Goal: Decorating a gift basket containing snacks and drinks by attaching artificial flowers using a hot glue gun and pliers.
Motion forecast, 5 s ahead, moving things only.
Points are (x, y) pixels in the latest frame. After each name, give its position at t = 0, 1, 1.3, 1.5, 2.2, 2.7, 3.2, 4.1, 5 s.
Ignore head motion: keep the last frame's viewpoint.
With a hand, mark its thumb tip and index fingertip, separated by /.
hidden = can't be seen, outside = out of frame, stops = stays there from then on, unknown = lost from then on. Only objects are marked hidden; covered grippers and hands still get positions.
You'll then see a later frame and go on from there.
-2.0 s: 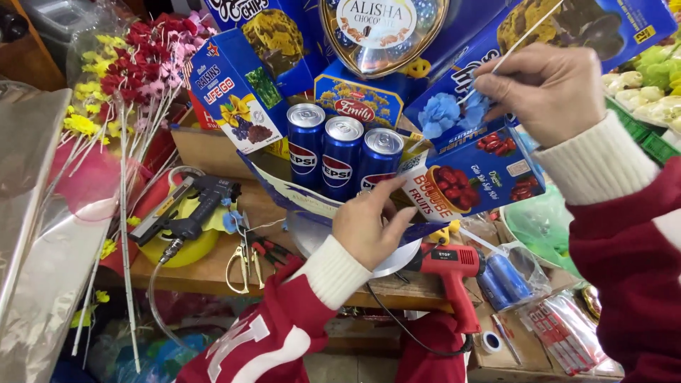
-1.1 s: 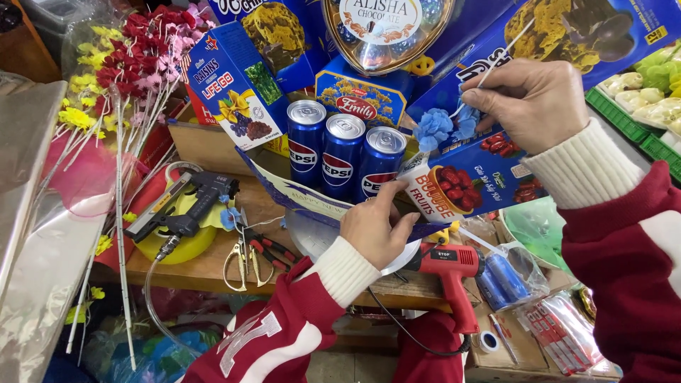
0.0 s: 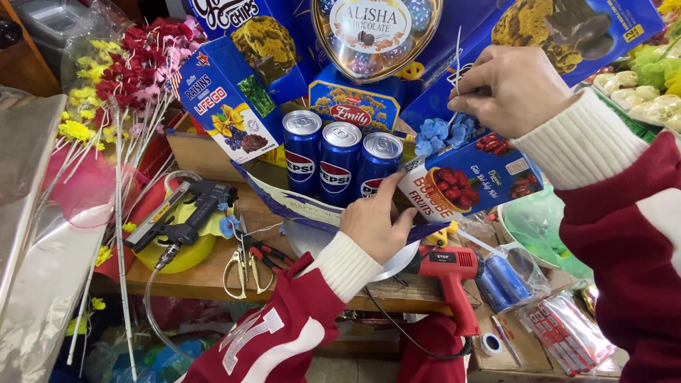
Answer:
blue artificial flower sprig on a white stem: (445, 132) (441, 133) (442, 135) (441, 136) (443, 128) (434, 133) (439, 132) (437, 128) (419, 154)
left hand: (412, 211)/(401, 172) (399, 196)/(384, 151) (398, 196)/(385, 150) (399, 195)/(386, 150) (404, 200)/(388, 150) stops
right hand: (452, 103)/(456, 98) (435, 106)/(437, 101) (444, 110)/(445, 107) (443, 111)/(448, 107) (472, 119)/(468, 113) (452, 120)/(466, 108) (446, 97)/(458, 104) (469, 102)/(479, 94) (426, 133)/(428, 139)

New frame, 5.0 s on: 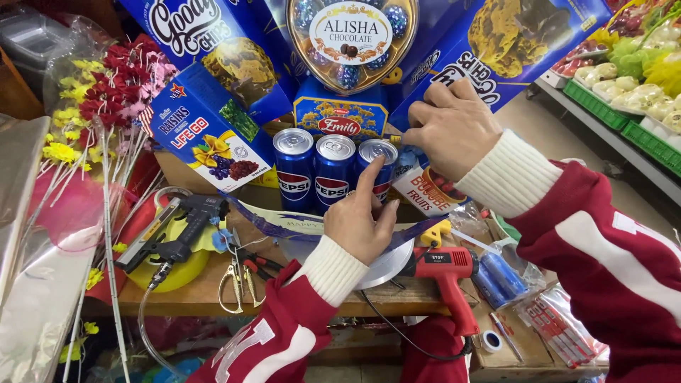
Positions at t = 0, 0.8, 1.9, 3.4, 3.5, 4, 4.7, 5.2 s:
blue artificial flower sprig on a white stem: (408, 157) (430, 132) (419, 133) (407, 102) (404, 105) (408, 113) (410, 123) (411, 125)
left hand: (393, 205)/(381, 159) (400, 205)/(382, 156) (400, 206)/(386, 159) (385, 167)/(371, 133) (377, 149)/(371, 124) (380, 142)/(379, 141) (379, 150)/(379, 140) (383, 138)/(389, 124)
right hand: (413, 137)/(416, 142) (500, 114)/(505, 106) (426, 108)/(448, 117) (419, 76)/(433, 91) (419, 78)/(432, 91) (425, 84)/(440, 103) (422, 91)/(439, 109) (425, 100)/(438, 113)

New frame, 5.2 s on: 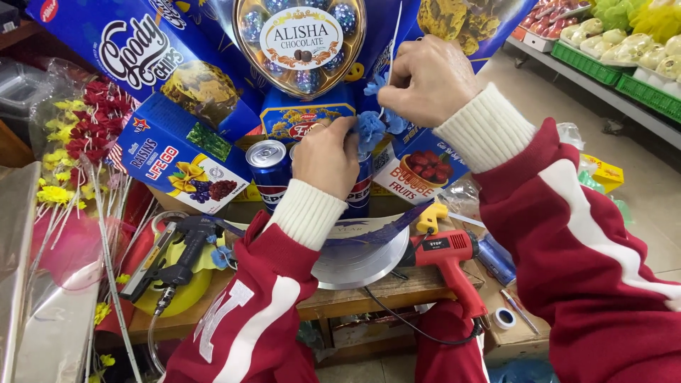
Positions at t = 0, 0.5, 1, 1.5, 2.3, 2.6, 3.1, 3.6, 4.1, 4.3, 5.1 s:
blue artificial flower sprig on a white stem: (377, 118) (377, 120) (391, 121) (391, 124) (383, 129) (390, 125) (382, 115) (381, 117) (387, 113) stops
left hand: (351, 135)/(356, 120) (371, 157)/(367, 148) (375, 155)/(375, 150) (378, 154)/(382, 147) (380, 157)/(386, 151) (383, 157)/(385, 148) (379, 156)/(385, 149) (379, 158)/(384, 150) (383, 160)/(386, 150) (382, 161)/(386, 152) (382, 166)/(382, 153)
right hand: (386, 91)/(401, 101) (386, 94)/(403, 104) (451, 120)/(456, 97) (392, 116)/(392, 89) (385, 92)/(381, 80) (392, 99)/(400, 79) (392, 123)/(375, 100) (388, 127)/(378, 112) (390, 124)/(379, 110) (394, 124)/(382, 114) (395, 119)/(399, 98)

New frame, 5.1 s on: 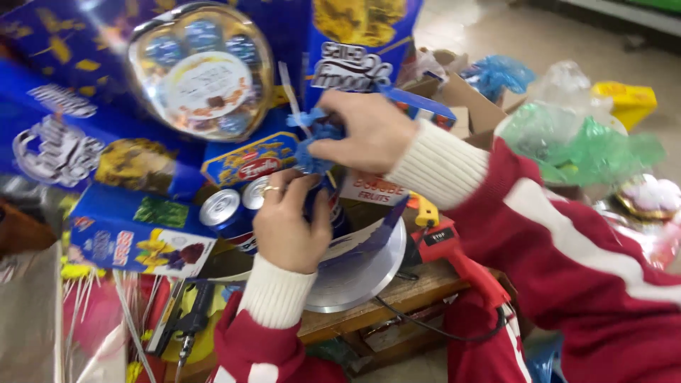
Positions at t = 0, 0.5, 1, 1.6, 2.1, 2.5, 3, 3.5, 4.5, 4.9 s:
blue artificial flower sprig on a white stem: (313, 138) (327, 135) (326, 139) (357, 90) (375, 202) (352, 232) (390, 239) (330, 260) (339, 251) (345, 253)
left hand: (322, 193)/(317, 179) (318, 198)/(309, 178) (320, 200)/(313, 182) (321, 206)/(312, 182) (355, 258)/(357, 235) (369, 292)/(369, 278) (385, 340)/(377, 301) (340, 321)/(346, 311) (347, 320)/(359, 312) (348, 318)/(347, 310)
right hand: (313, 146)/(318, 118) (324, 117)/(319, 109) (316, 113)/(318, 109) (347, 48)/(344, 40) (375, 171)/(366, 166) (334, 199)/(343, 205) (393, 196)/(397, 202) (350, 224)/(334, 208) (345, 289)/(346, 294) (341, 299)/(343, 301)

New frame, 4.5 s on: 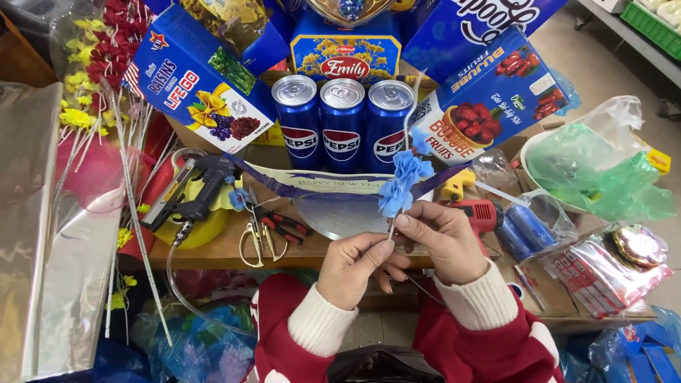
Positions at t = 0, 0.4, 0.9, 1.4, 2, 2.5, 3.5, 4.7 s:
blue artificial flower sprig on a white stem: (403, 181) (413, 183) (408, 202) (467, 201) (528, 189) (450, 195) (484, 49) (420, 54)
left hand: (391, 244)/(402, 242) (391, 244)/(390, 237) (394, 255)/(390, 265) (325, 254)/(316, 281) (421, 296)/(409, 307) (428, 266)/(426, 262) (371, 158)/(367, 136) (403, 121)/(402, 97)
right hand: (398, 217)/(394, 222) (398, 223)/(397, 226) (399, 239)/(404, 243) (453, 239)/(449, 239) (481, 230)/(476, 212) (438, 236)/(427, 235) outside/(518, 6) (425, 9)/(433, 15)

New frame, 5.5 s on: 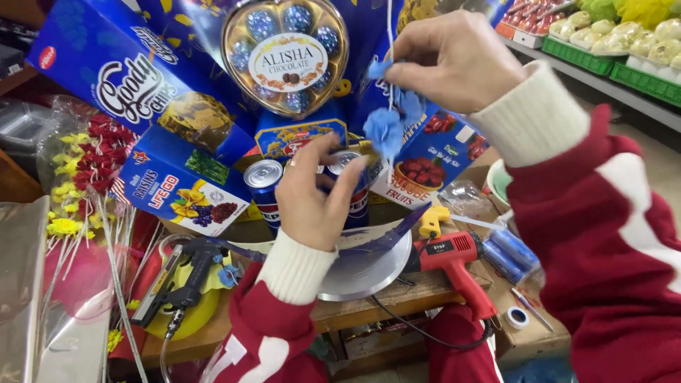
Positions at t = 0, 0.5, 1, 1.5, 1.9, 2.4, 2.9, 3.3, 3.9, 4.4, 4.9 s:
blue artificial flower sprig on a white stem: (392, 117) (297, 231) (275, 250) (285, 244) (295, 250) (295, 252) (296, 251) (295, 251) (271, 239) (320, 99) (367, 103)
yellow hot glue gun: (433, 220) (433, 220) (513, 268) (602, 321) (465, 292) (455, 293) (465, 289) (472, 287) (547, 274) (455, 214) (449, 236)
left hand: (362, 163)/(341, 139) (310, 242)/(301, 216) (287, 242)/(281, 243) (293, 237)/(289, 230) (303, 244)/(299, 236) (302, 245)/(298, 235) (303, 245)/(298, 236) (304, 245)/(299, 237) (284, 235)/(281, 226) (348, 110)/(324, 126) (369, 123)/(356, 123)
right hand: (384, 73)/(390, 75) (459, 246)/(473, 235) (424, 206)/(439, 200) (579, 292)/(588, 283) (442, 339)/(441, 312) (425, 340)/(421, 300) (430, 335)/(428, 298) (435, 335)/(432, 297) (484, 316)/(494, 316) (432, 216)/(445, 221) (460, 158)/(511, 172)

